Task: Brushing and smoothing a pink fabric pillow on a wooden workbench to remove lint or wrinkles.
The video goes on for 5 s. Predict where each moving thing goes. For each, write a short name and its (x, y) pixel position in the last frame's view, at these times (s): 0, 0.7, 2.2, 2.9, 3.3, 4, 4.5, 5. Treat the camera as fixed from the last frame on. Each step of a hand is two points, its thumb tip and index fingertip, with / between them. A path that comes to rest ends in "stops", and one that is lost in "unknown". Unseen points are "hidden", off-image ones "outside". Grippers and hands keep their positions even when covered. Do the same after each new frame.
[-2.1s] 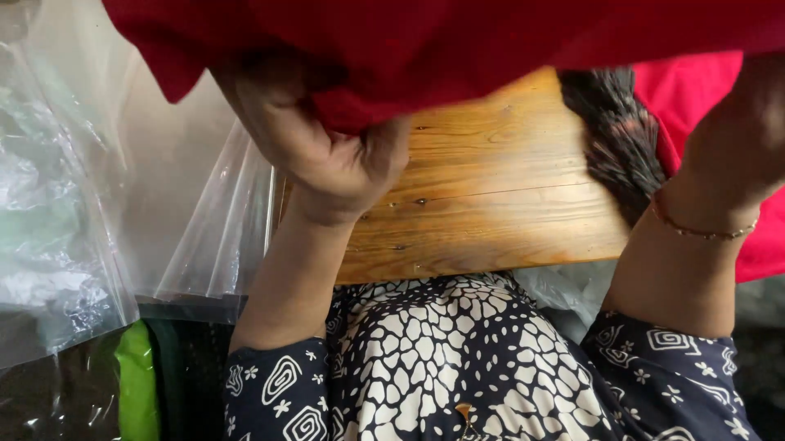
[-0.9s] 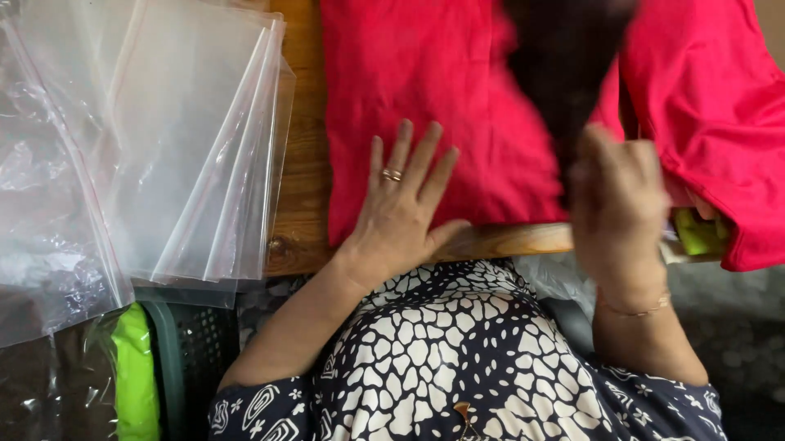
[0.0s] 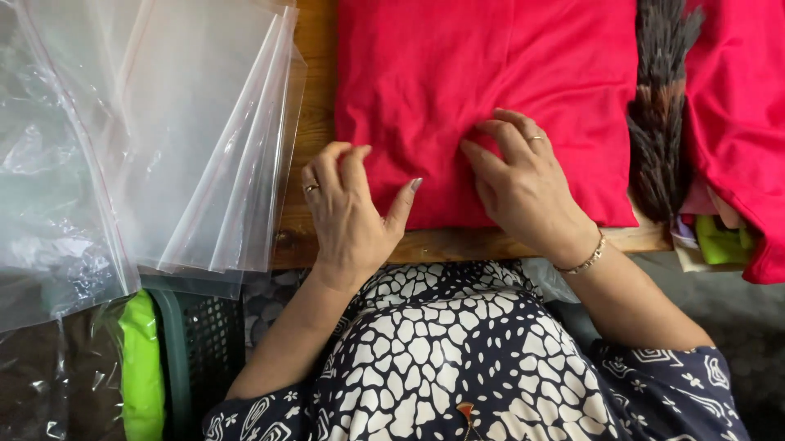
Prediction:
pink fabric pillow: (486, 86) (474, 62) (486, 50) (450, 79) (431, 72) (423, 110) (431, 112) (434, 118)
left hand: (416, 180)/(373, 153) (397, 159)/(383, 123) (439, 150)/(396, 93) (416, 169)/(419, 139) (415, 165)/(404, 120) (420, 55)/outside (439, 58)/(413, 25) (447, 58)/(416, 21)
right hand: (480, 158)/(466, 143) (433, 143)/(444, 130) (418, 152)/(412, 113) (448, 78)/(482, 8) (436, 76)/(469, 11) (484, 43)/outside (457, 52)/outside (492, 27)/outside

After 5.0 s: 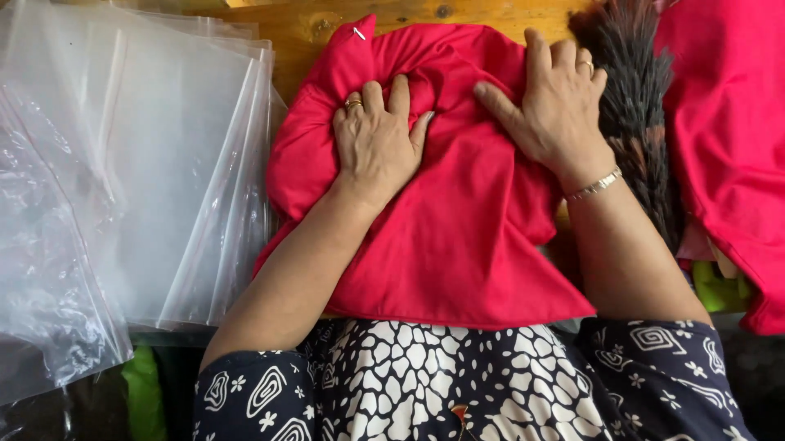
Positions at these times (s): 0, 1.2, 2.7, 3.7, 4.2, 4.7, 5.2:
pink fabric pillow: (420, 174) (464, 127) (461, 113) (454, 109) (452, 110) (442, 183) (436, 183)
left hand: (430, 111)/(397, 74) (414, 146)/(402, 105) (414, 234)/(408, 204) (432, 239)/(405, 232) (447, 245)/(430, 196) (410, 340)/(399, 291) (423, 134)/(405, 87)
right hand: (474, 89)/(528, 34) (521, 90)/(517, 56) (449, 188)/(449, 173) (442, 180)/(452, 163) (441, 178)/(448, 158) (472, 218)/(463, 201) (435, 156)/(449, 92)

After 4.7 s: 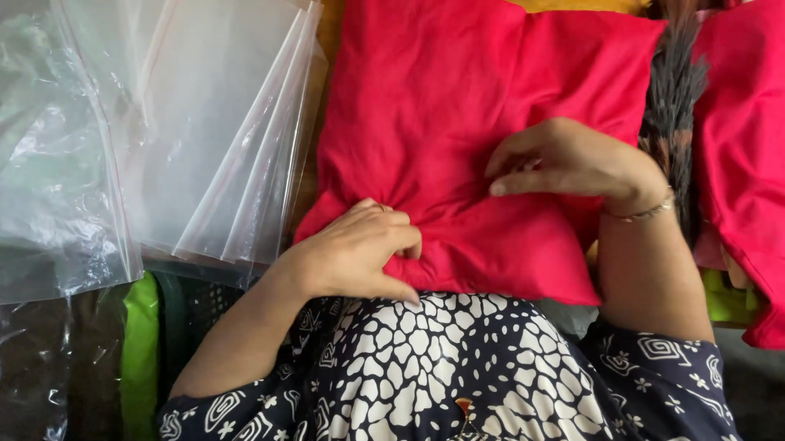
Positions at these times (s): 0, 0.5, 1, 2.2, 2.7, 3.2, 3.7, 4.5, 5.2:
pink fabric pillow: (472, 147) (463, 154) (445, 151) (481, 133) (478, 133) (479, 132) (474, 135) (480, 134) (473, 131)
dark feather duster: (672, 132) (672, 132) (672, 132) (672, 132) (667, 133) (492, 112) (546, 78) (514, 107) (550, 85)
left hand: (416, 296)/(412, 250) (460, 102)/(449, 56) (449, 128)/(450, 78) (447, 99)/(422, 42) (443, 98)/(416, 43) (449, 105)/(418, 43) (453, 107)/(427, 47) (448, 117)/(397, 22) (421, 79)/(375, 14)
right hand: (495, 186)/(488, 170) (467, 127)/(490, 67) (472, 107)/(485, 76) (528, 82)/(555, 34) (686, 94)/(699, 83) (494, 116)/(492, 110) (558, 82)/(562, 76) (511, 97)/(518, 102) (552, 74)/(558, 81)

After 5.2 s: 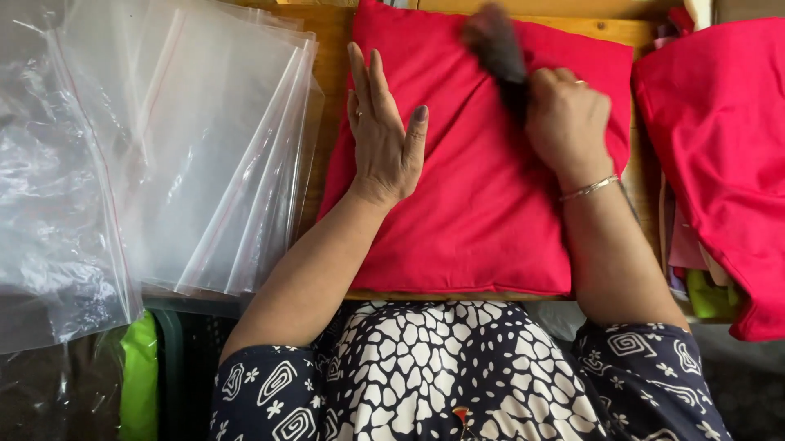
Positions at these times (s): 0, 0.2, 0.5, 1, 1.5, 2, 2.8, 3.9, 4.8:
dark feather duster: (540, 110) (566, 93) (486, 150) (481, 159) (547, 97) (585, 91) (603, 93) (523, 120) (600, 88)
left hand: (422, 110)/(373, 51) (425, 110)/(378, 52) (415, 109)/(365, 53) (418, 111)/(369, 53) (422, 111)/(374, 54) (427, 111)/(379, 55) (432, 111)/(388, 57) (431, 113)/(379, 57) (458, 122)/(412, 70)
right hand: (535, 97)/(541, 103) (564, 89)/(572, 87) (468, 139)/(467, 140) (470, 137)/(472, 142) (541, 92)/(541, 73) (592, 83)/(587, 82) (611, 76)/(606, 67) (517, 106)/(510, 90) (604, 82)/(602, 77)

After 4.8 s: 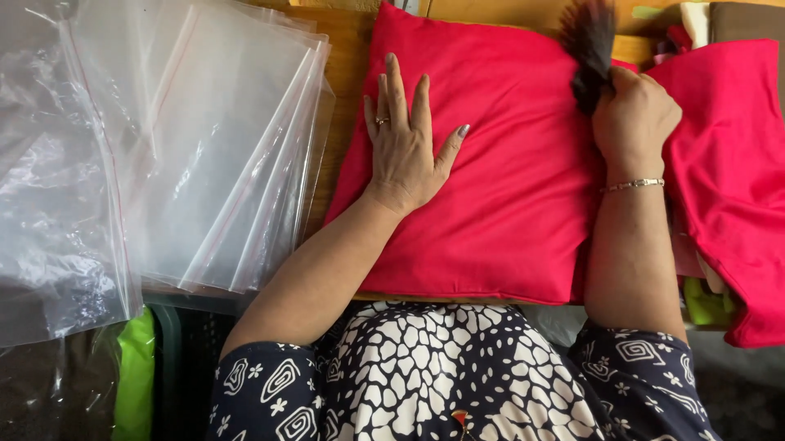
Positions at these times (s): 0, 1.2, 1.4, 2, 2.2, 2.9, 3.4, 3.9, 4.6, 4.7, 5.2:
pink fabric pillow: (483, 162) (507, 192) (500, 189) (505, 189) (505, 185) (492, 168) (451, 124) (452, 126) (451, 122) (460, 124) (541, 177)
dark feather duster: (604, 98) (524, 150) (611, 131) (619, 134) (627, 119) (638, 93) (601, 122) (537, 146) (634, 102) (651, 102) (738, 95)
left hand: (467, 127)/(424, 75) (502, 217)/(479, 169) (507, 202)/(482, 123) (487, 174)/(482, 134) (476, 164)/(476, 140) (429, 114)/(430, 98) (474, 150)/(450, 96) (473, 151)/(447, 114) (439, 131)/(425, 142) (444, 116)/(426, 126) (532, 143)/(526, 80)
right hand: (606, 93)/(604, 88) (488, 133)/(465, 123) (590, 110)/(579, 104) (595, 107)/(586, 95) (611, 97)/(613, 94) (636, 83)/(637, 57) (579, 100)/(576, 92) (518, 126)/(516, 123) (622, 84)/(632, 107) (641, 80)/(652, 101) (736, 75)/(730, 100)

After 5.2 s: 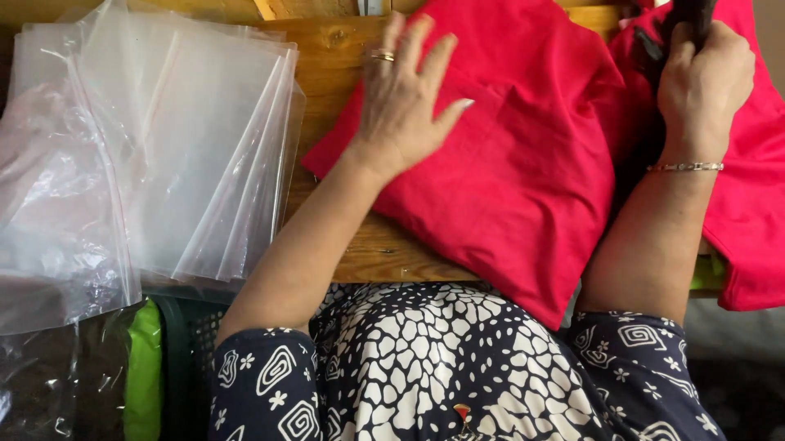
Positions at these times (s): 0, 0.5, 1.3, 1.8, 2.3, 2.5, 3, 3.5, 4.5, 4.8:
pink fabric pillow: (485, 145) (421, 135) (442, 141) (467, 139) (443, 148) (441, 147) (414, 154) (401, 144) (409, 132) (409, 130)
dark feather duster: (681, 43) (668, 58) (490, 122) (454, 153) (592, 82) (601, 117) stops
left hand: (471, 113)/(454, 52) (392, 158)/(353, 148) (403, 152)/(367, 123) (406, 117)/(395, 94) (382, 158)/(344, 105) (423, 154)/(387, 94) (456, 121)/(436, 82) (454, 116)/(427, 75) (429, 85)/(395, 52) (416, 79)/(377, 47)
right hand: (689, 25)/(690, 53) (701, 11)/(695, 40) (496, 115)/(483, 99) (456, 141)/(438, 98) (590, 81)/(631, 50) (551, 64)/(590, 18) (440, 116)/(449, 68) (470, 70)/(473, 30) (524, 52)/(517, 42) (542, 37)/(535, 29)

